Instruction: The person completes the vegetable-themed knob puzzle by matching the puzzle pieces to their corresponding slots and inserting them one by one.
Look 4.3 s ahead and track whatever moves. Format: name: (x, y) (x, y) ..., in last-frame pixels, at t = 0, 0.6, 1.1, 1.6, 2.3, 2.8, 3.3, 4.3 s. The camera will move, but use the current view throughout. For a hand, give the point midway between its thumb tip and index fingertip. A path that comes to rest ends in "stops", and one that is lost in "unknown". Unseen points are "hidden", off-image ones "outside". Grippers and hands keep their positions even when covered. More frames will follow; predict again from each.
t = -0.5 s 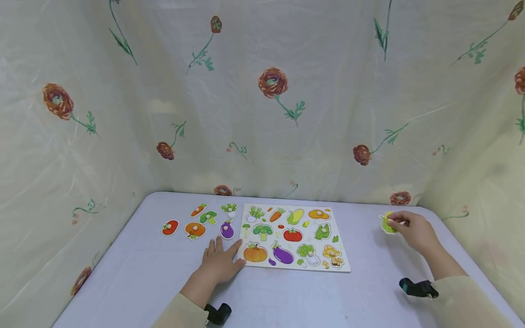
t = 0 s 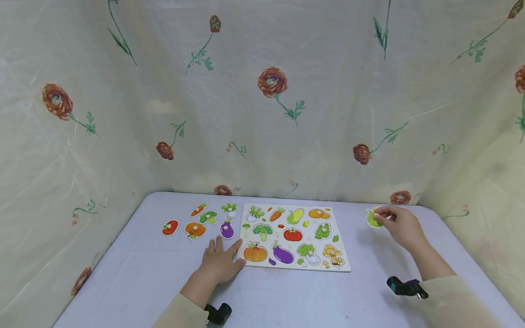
yellow corn puzzle piece: (374, 219) (347, 213) (324, 213) (307, 213) (294, 217) stops
right hand: (375, 212) (352, 206) (332, 206) (315, 206) (304, 209) (301, 211) (302, 212) (308, 210)

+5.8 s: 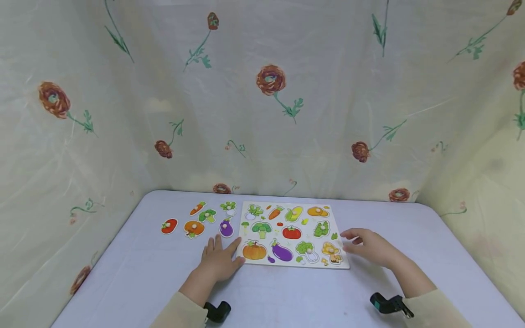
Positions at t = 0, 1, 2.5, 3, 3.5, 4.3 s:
right hand: (345, 237) (346, 248) stops

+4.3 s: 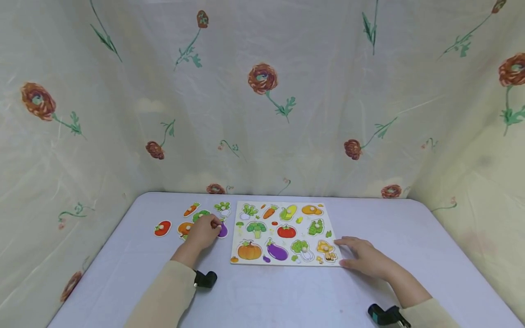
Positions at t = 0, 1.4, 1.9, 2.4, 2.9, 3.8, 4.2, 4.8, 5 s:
purple eggplant puzzle piece: (220, 230) (231, 228) (246, 235) (258, 242) (269, 248) (277, 251) stops
left hand: (234, 222) (244, 221) (257, 227) (269, 235) (277, 240) (285, 244) (285, 245) (284, 243) (277, 237)

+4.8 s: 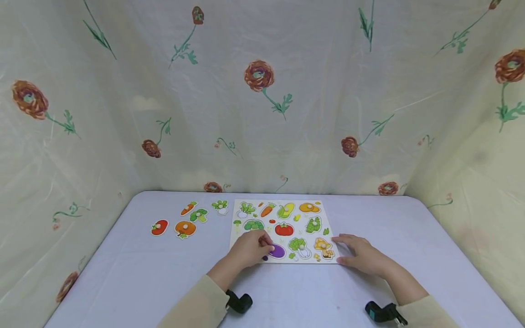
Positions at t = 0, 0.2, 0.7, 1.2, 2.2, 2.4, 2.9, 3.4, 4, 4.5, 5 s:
white radish puzzle piece: (220, 207) (220, 207) (220, 207) (220, 207) (221, 206) (221, 206) (223, 207) (226, 207) (238, 207) (243, 209) (246, 211)
left hand: (281, 241) (275, 235) (254, 218) (238, 203) (235, 204) (235, 204) (236, 204) (238, 203) (248, 204) (254, 205) (257, 207)

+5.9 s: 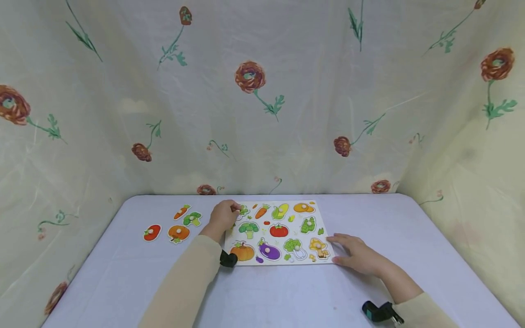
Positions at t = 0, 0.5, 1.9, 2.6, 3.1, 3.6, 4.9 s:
green broccoli puzzle piece: (192, 219) (192, 219) (192, 219) (192, 219) (193, 219) (194, 219) (205, 216)
left hand: (252, 208) (252, 208) (227, 202) (210, 207) (207, 212) (209, 215) (218, 210)

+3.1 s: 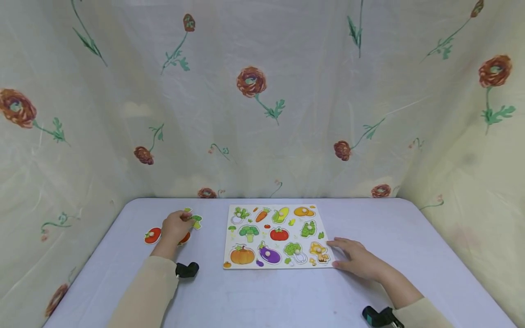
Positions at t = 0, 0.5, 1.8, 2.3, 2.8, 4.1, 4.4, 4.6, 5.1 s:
green broccoli puzzle piece: (194, 221) (195, 221) (206, 218) (220, 220) (236, 223) (251, 232) stops
left hand: (207, 215) (209, 217) (219, 213) (232, 215) (247, 218) (261, 225) stops

